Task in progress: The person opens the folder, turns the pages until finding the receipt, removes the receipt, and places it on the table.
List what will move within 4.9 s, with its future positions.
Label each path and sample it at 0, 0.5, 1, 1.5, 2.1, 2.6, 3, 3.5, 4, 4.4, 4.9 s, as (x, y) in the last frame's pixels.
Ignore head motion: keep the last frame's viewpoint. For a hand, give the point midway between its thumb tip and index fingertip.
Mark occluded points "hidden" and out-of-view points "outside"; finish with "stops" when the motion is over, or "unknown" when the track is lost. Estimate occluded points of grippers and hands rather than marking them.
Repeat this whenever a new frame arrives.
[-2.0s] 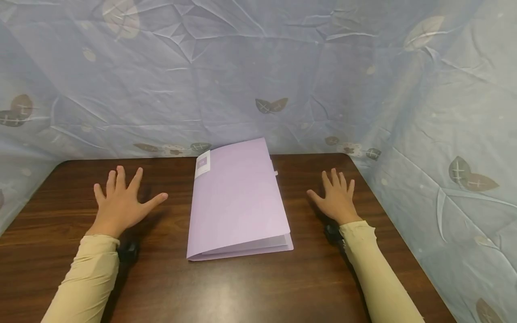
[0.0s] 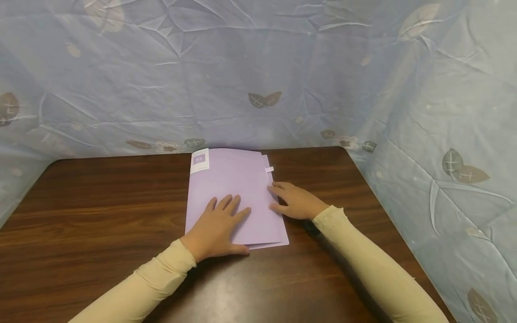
lavender folder: (233, 199) (233, 199) (234, 199) (233, 197) (233, 196) (232, 194) (231, 194) (228, 195) (224, 195) (215, 200) (197, 201)
left hand: (249, 228) (265, 232) (263, 233) (264, 229) (265, 223) (263, 218) (258, 213) (255, 205) (233, 213) (206, 207) (150, 200)

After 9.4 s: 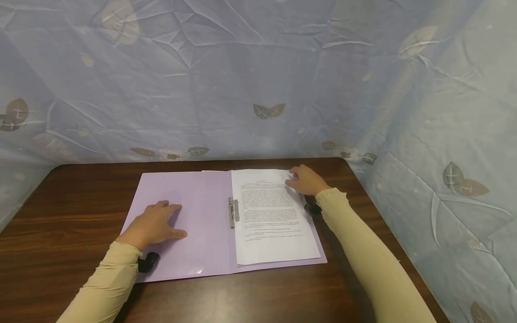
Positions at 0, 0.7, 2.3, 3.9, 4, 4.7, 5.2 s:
right hand: (287, 177) (286, 182) (290, 172) (299, 193) (299, 193) (300, 199) (305, 193)

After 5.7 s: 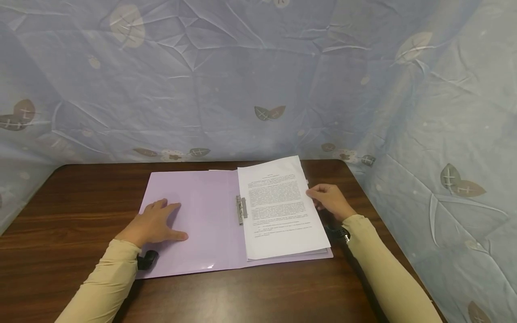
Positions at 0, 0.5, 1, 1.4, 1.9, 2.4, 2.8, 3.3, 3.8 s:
white printed pages: (280, 207) (280, 205) (278, 200) (265, 197) (245, 201) (221, 202) (212, 208) (211, 210) hidden
right hand: (306, 193) (306, 187) (296, 173) (273, 163) (236, 165) (207, 174) (192, 184) (190, 188) unknown

